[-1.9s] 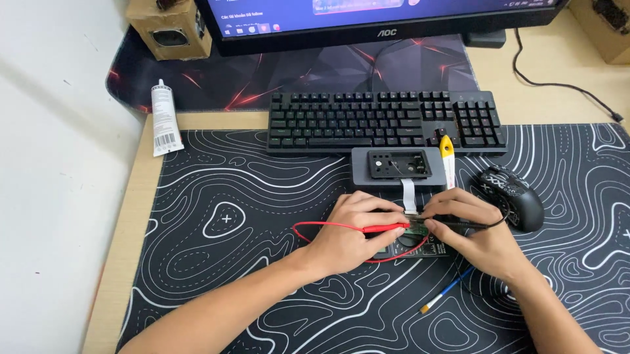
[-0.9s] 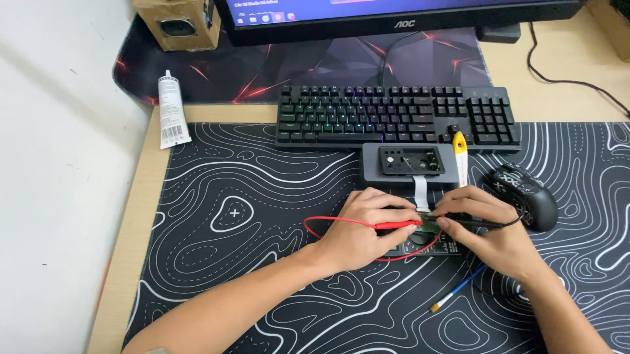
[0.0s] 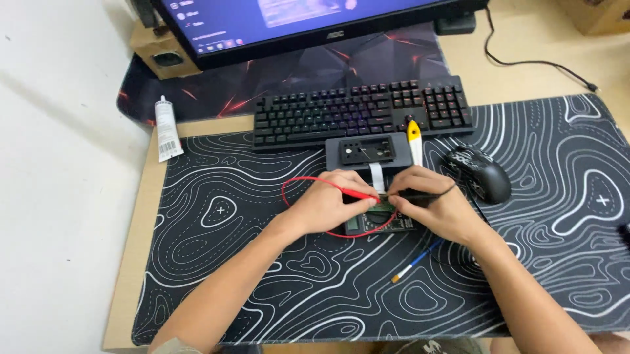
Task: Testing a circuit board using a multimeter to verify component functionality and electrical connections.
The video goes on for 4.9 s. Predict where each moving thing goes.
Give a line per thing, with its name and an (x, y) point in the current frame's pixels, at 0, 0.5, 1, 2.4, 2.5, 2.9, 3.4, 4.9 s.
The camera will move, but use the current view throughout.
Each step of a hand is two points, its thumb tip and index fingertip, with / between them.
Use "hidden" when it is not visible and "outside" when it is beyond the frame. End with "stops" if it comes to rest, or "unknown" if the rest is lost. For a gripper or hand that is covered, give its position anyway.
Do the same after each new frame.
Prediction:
red multimeter probe: (360, 196) (368, 209) stops
black multimeter probe: (415, 197) (429, 193) (432, 202) (424, 204) stops
left hand: (372, 206)/(378, 197) (383, 211)/(390, 203) stops
right hand: (391, 197)/(385, 194) (404, 198)/(398, 197) (405, 206)/(399, 202) (394, 203)/(392, 201) stops

